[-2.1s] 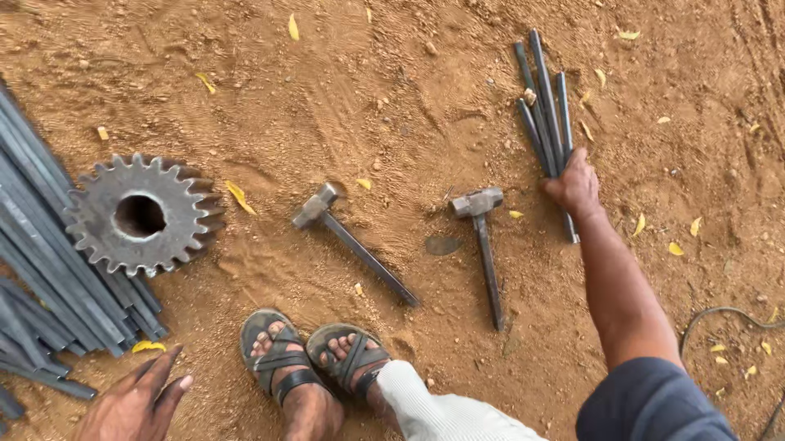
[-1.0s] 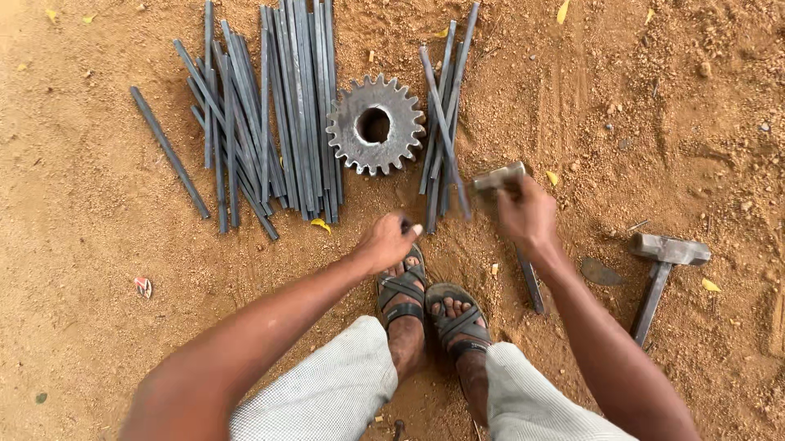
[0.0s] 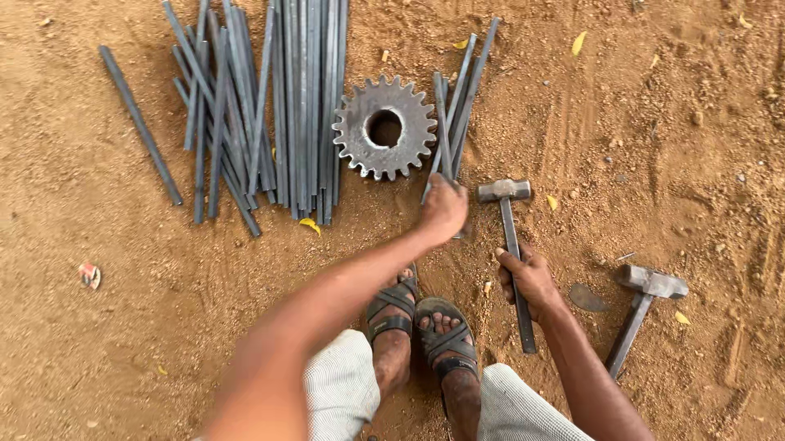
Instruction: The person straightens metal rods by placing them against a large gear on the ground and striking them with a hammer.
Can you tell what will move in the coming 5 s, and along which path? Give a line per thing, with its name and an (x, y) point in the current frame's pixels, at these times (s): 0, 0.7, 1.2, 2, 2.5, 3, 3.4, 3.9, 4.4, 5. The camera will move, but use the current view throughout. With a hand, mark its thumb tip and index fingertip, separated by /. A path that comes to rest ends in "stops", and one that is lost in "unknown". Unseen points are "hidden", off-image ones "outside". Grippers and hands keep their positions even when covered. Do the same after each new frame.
metal-handled hammer: (512, 239) (452, 161) (459, 154) (459, 134) (472, 97) (466, 132) (455, 165) (454, 159) (449, 149) (448, 132)
square metal rod: (444, 153) (387, 152) (370, 143) (404, 111) (405, 119) (412, 140) (403, 176) (380, 150) (382, 147) (376, 149)
left hand: (462, 188)/(454, 186) (386, 175)/(409, 170) (357, 157)/(397, 154) (401, 177)/(412, 200) (409, 196)/(419, 213) (410, 213)/(422, 226) (403, 213)/(436, 210) (358, 164)/(414, 149) (359, 162)/(413, 142) (365, 164)/(403, 150)
right hand: (497, 253)/(502, 258) (462, 182)/(468, 183) (470, 199)/(469, 180) (463, 189)/(470, 181) (472, 154)/(483, 161) (466, 169)/(477, 177) (465, 206)/(474, 208) (453, 212)/(460, 197) (444, 211)/(452, 208) (446, 209)/(464, 191)

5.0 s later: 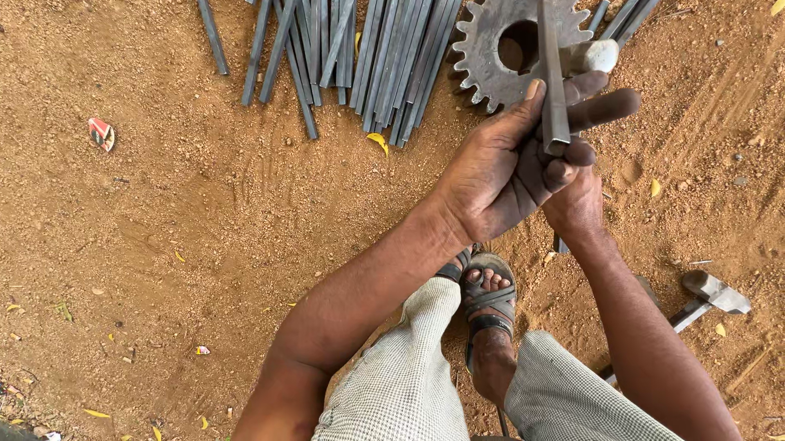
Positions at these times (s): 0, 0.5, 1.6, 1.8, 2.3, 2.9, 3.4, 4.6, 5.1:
metal-handled hammer: (585, 71) (577, 113) (692, 85) (578, 91) (574, 117) (587, 106) (590, 105) (577, 127) (579, 114)
square metal rod: (552, 71) (538, 97) (516, 72) (518, 76) (533, 110) (567, 71) (568, 73) (504, 2) (541, 104)
left hand: (529, 87)/(583, 82) (512, 141)/(549, 155) (475, 165)/(479, 178) (478, 168)/(478, 183) (499, 163)/(544, 167) (538, 91)/(599, 89) (540, 92)/(600, 83) (521, 28)/(520, 49) (528, 113)/(560, 112)
right hand: (536, 162)/(558, 147) (550, 161)/(566, 162) (609, 125)/(609, 124) (561, 137)/(568, 147) (562, 160)/(569, 169) (558, 173)/(565, 166) (553, 172)/(556, 179) (559, 162)/(571, 169) (560, 167)/(576, 161)

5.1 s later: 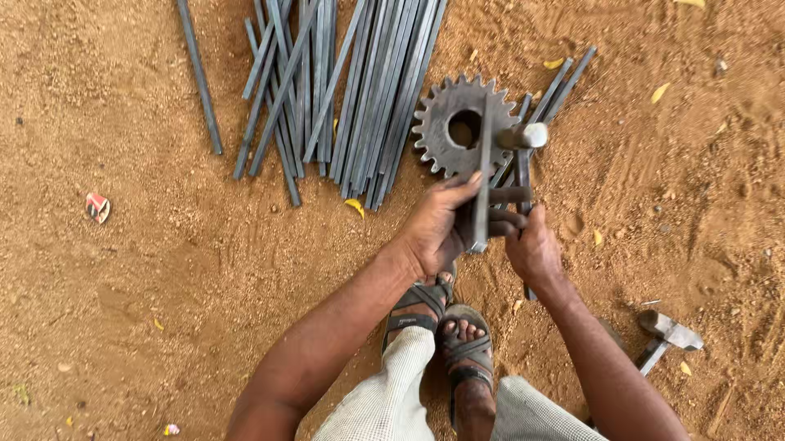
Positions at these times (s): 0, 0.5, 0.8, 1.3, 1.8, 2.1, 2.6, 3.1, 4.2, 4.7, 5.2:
metal-handled hammer: (524, 178) (527, 168) (524, 176) (653, 194) (526, 179) (514, 179) (520, 172) (521, 165) (524, 183) (529, 180) (546, 171)
square metal rod: (483, 172) (487, 154) (466, 179) (457, 150) (459, 157) (483, 168) (481, 150) (475, 149) (305, 127) (249, 253) (249, 253)
left hand: (473, 178)/(499, 177) (474, 152)/(511, 147) (458, 215)/(468, 221) (431, 219)/(442, 238) (439, 223)/(450, 230) (476, 180)/(493, 208) (466, 147)/(497, 187) (464, 151)/(502, 168) (319, 206)/(308, 184) (395, 230)/(387, 215) (496, 198)/(477, 182)
right hand: (515, 223)/(528, 217) (512, 218)/(521, 208) (514, 216)/(527, 223) (570, 173)/(553, 193) (515, 214)/(524, 222) (510, 218)/(522, 223) (497, 235)/(523, 219) (508, 229)/(517, 212) (512, 214)/(527, 220) (522, 216)/(541, 217) (552, 187)/(567, 201)

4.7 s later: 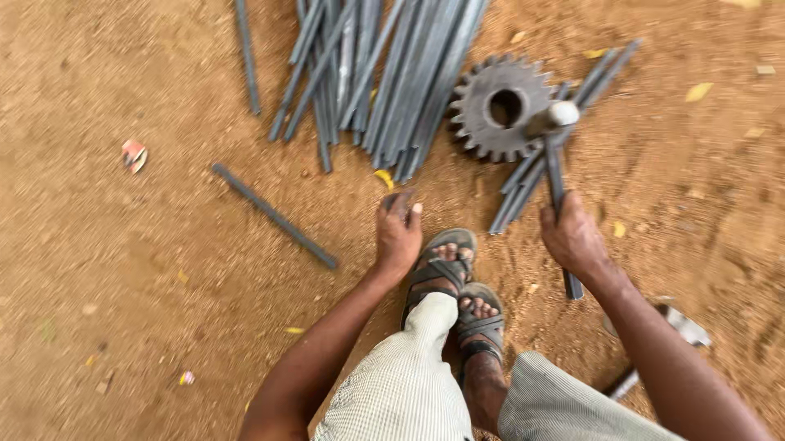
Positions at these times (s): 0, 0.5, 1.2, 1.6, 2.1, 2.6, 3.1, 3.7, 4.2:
metal-handled hammer: (554, 172) (575, 161) (558, 171) (569, 164) (553, 177) (540, 187) (555, 168) (541, 186) (583, 169)
square metal rod: hidden (553, 128) (465, 209) (446, 203) (494, 150) (523, 155) (530, 145) (515, 165) (502, 137)
left hand: (417, 209)/(412, 193) (519, 186)/(502, 169) (416, 266)/(412, 256) (401, 260)/(401, 254) (463, 220)/(476, 219) (503, 183)/(528, 190) (510, 164)/(541, 161) (507, 199)/(521, 201) (485, 169)/(491, 196)
right hand: (544, 206)/(562, 209) (580, 177)/(592, 193) (566, 196)/(576, 204) (574, 184)/(578, 196) (548, 216)/(565, 229) (514, 246)/(523, 233) (521, 254)/(521, 241) (514, 244)/(526, 223) (546, 218)/(542, 221)

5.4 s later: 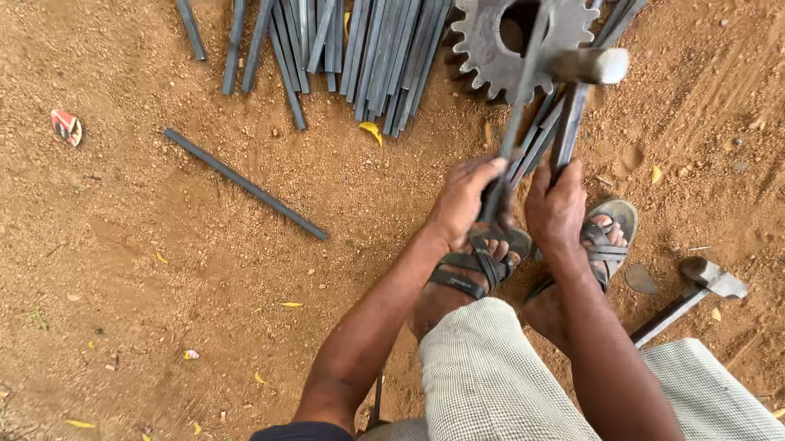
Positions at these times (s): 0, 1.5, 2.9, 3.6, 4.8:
metal-handled hammer: (570, 120) (600, 76) (565, 120) (582, 87) (623, 105)
square metal rod: (519, 104) (565, 71) (511, 83) (566, 82) (495, 98)
left hand: (495, 158)/(518, 157) (542, 73)/(603, 67) (481, 143)/(506, 145) (537, 81)/(596, 77) (462, 176)/(461, 209)
right hand: (545, 160)/(554, 170) (522, 172)/(526, 158) (533, 164)/(543, 171) (516, 185)/(544, 155) (573, 159)/(571, 170)

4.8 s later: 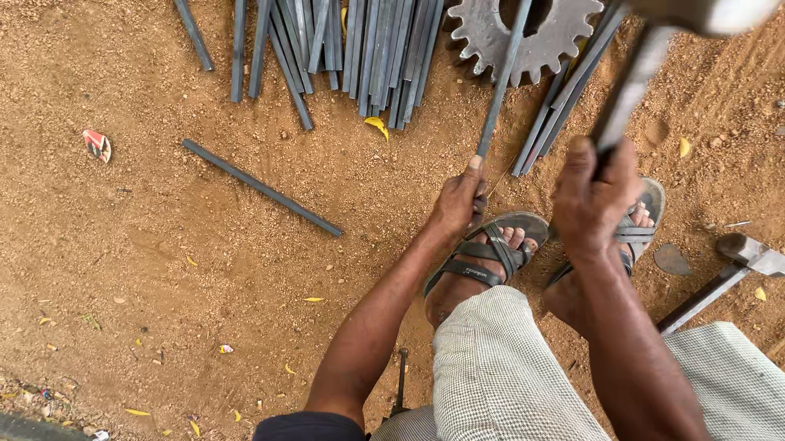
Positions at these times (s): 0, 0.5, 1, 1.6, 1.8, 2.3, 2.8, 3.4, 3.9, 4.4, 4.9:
metal-handled hammer: (638, 76) (583, 60) (579, 111) (588, 87) (591, 83) (583, 108) (582, 108) (610, 146) (609, 148) (612, 143) (618, 130)
square metal rod: (503, 80) (505, 79) (540, 95) (536, 76) (538, 76) (499, 100) (312, 190) (315, 206) stops
square metal rod: hidden hidden hidden hidden hidden hidden hidden (580, 74) (537, 125) (553, 86) (560, 66)
left hand: (473, 163)/(475, 196) (481, 163)/(483, 195) (518, 128)/(566, 106) (506, 80)/(568, 69) (504, 80)/(571, 59) (495, 151)/(525, 124) (402, 255)/(356, 241) (570, 99)/(563, 98) (513, 187)/(528, 176) (529, 142)/(568, 109) (523, 100)/(577, 73)
right hand: (585, 138)/(585, 149) (555, 101)/(564, 116) (577, 154)/(548, 163) (552, 160)/(561, 144) (549, 164)/(556, 151) (539, 165)/(561, 159) (555, 148)/(567, 159) (582, 179)/(596, 193) (580, 176)/(594, 191) (555, 193)/(574, 174) (569, 182)/(587, 163)

